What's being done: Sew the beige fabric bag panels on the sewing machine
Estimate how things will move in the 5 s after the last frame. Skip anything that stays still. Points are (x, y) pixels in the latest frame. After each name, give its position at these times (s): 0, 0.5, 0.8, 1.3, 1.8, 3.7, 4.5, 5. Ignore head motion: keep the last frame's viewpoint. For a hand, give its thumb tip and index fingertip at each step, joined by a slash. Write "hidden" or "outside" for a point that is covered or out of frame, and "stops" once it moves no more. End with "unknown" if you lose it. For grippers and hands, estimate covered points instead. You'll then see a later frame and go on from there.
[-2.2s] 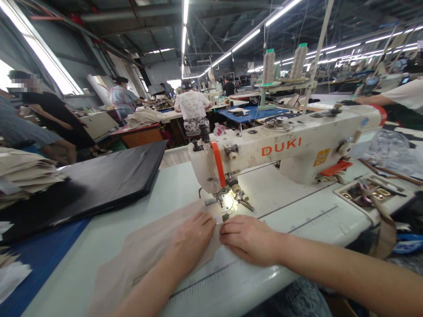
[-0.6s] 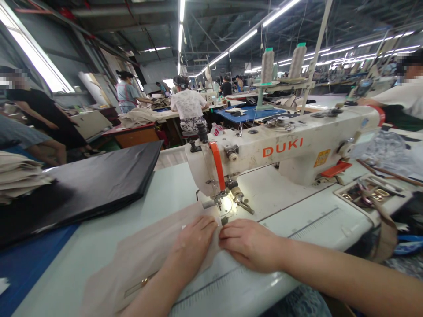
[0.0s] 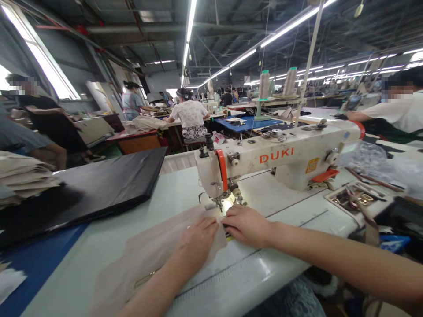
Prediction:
beige zippered fabric panel: (159, 257) (162, 250) (166, 244) (167, 237) (167, 238) hidden (124, 185) (123, 186)
small white label: (189, 228) (192, 223) (194, 218) (194, 216) (195, 216) hidden hidden hidden
left hand: (209, 230)/(220, 229) (216, 230)/(223, 220) (216, 225)/(224, 215) stops
right hand: (226, 230)/(226, 230) (224, 222)/(225, 222) (224, 218)/(225, 218) (224, 218)/(226, 219) (224, 217)/(226, 218) (227, 224)/(225, 229) (229, 226)/(223, 229) (229, 225)/(226, 231)

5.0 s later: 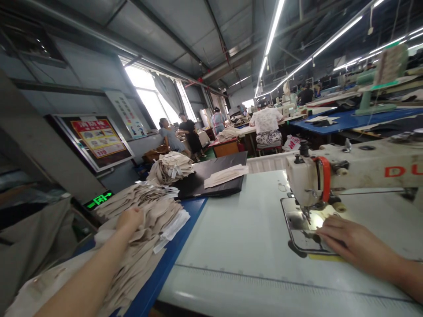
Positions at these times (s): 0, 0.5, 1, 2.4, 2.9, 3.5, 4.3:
beige zippered fabric panel: (142, 218) (177, 227) (234, 241) (250, 247) (247, 257) (252, 238) (250, 240)
right hand: (322, 235)/(317, 241) (322, 235)/(317, 241) (269, 235)/(265, 241) (300, 244)/(296, 244) (298, 237)/(289, 228) (323, 257)/(317, 258) (306, 242)/(308, 246)

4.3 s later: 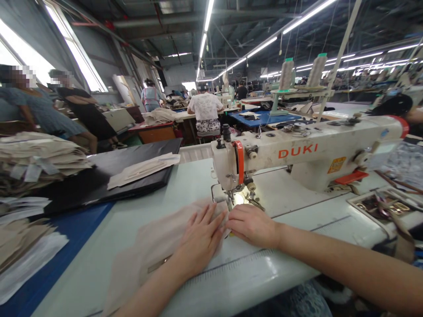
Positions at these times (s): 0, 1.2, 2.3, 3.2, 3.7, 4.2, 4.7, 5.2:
beige zippered fabric panel: (169, 249) (184, 248) (183, 248) (172, 250) (174, 243) (175, 241) (176, 235) (176, 237)
small white label: hidden hidden (9, 269) (220, 217) (225, 216) (229, 215) (229, 213) (200, 214)
left hand: (221, 228)/(226, 214) (26, 278)/(40, 274) outside (211, 216)/(217, 220) (214, 223)/(223, 227) (221, 217)/(226, 223) stops
right hand: (227, 228)/(229, 231) (228, 243)/(218, 237) (230, 243)/(219, 236) (236, 253)/(225, 243) (234, 251)/(227, 244) (236, 242)/(230, 238) stops

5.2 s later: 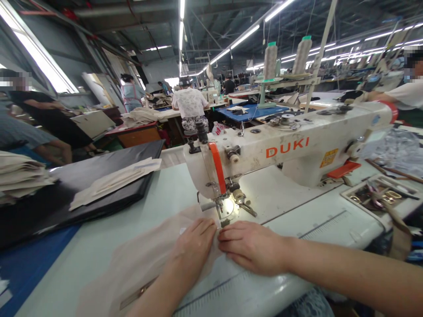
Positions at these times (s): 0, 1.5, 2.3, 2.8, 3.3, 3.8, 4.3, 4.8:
beige zippered fabric panel: (152, 266) (149, 271) (148, 274) (146, 276) (145, 276) (147, 270) (156, 250) (160, 244)
small white label: (183, 231) hidden (185, 237) (183, 238) (183, 237) (184, 236) (189, 222) (190, 219)
left hand: (208, 231)/(219, 233) (208, 237)/(218, 220) (213, 241)/(220, 234) (212, 239)/(220, 234) (211, 241)/(221, 231) (211, 241)/(221, 228) (217, 227)/(222, 216) (218, 225)/(224, 215)
right hand: (227, 258)/(219, 253) (224, 232)/(227, 234) (230, 242)/(226, 239) (218, 242)/(219, 233) (220, 243)/(227, 246) (221, 244)/(227, 245) (222, 229)/(223, 228) (224, 228)/(227, 228)

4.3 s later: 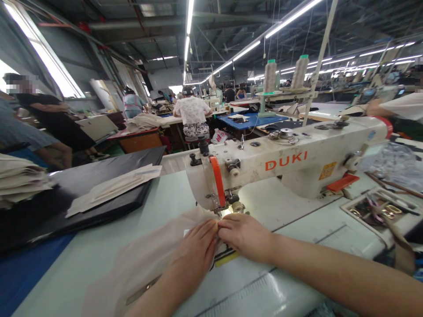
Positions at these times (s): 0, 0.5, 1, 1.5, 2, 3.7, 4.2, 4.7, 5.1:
beige zippered fabric panel: (153, 264) (156, 259) (159, 255) (158, 258) (157, 253) (108, 191) (111, 193) stops
left hand: (216, 239)/(221, 227) (217, 237)/(223, 226) (217, 237)/(223, 226) (215, 237)/(222, 228) (214, 232)/(220, 221) (127, 200)/(119, 195) unknown
right hand: (220, 241)/(222, 240) (222, 240)/(225, 240) (222, 238)/(225, 239) (224, 244)/(228, 248) (224, 235)/(228, 238) unknown

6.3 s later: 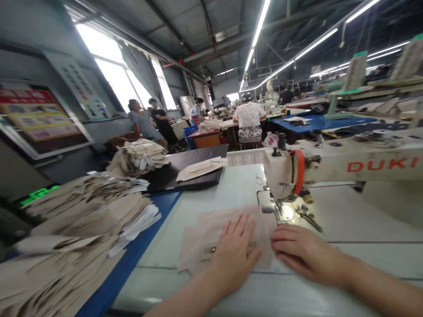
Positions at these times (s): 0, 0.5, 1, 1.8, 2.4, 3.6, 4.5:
beige zippered fabric panel: (225, 240) (228, 244) (228, 243) (221, 238) (223, 233) (224, 230) (224, 228)
small white label: hidden hidden (141, 211) (264, 224) (268, 223) (244, 209) (241, 219)
left hand: (257, 250)/(257, 225) (147, 226)/(152, 228) (134, 212)/(139, 215) (257, 225)/(260, 231) (257, 227)/(263, 236) (260, 223)/(267, 228) (265, 227)/(269, 235)
right hand: (278, 253)/(270, 257) (278, 250)/(269, 252) (278, 248)/(270, 252) (280, 253)/(273, 253) (279, 253)/(274, 253) (278, 253)/(274, 250) (277, 256)/(277, 253)

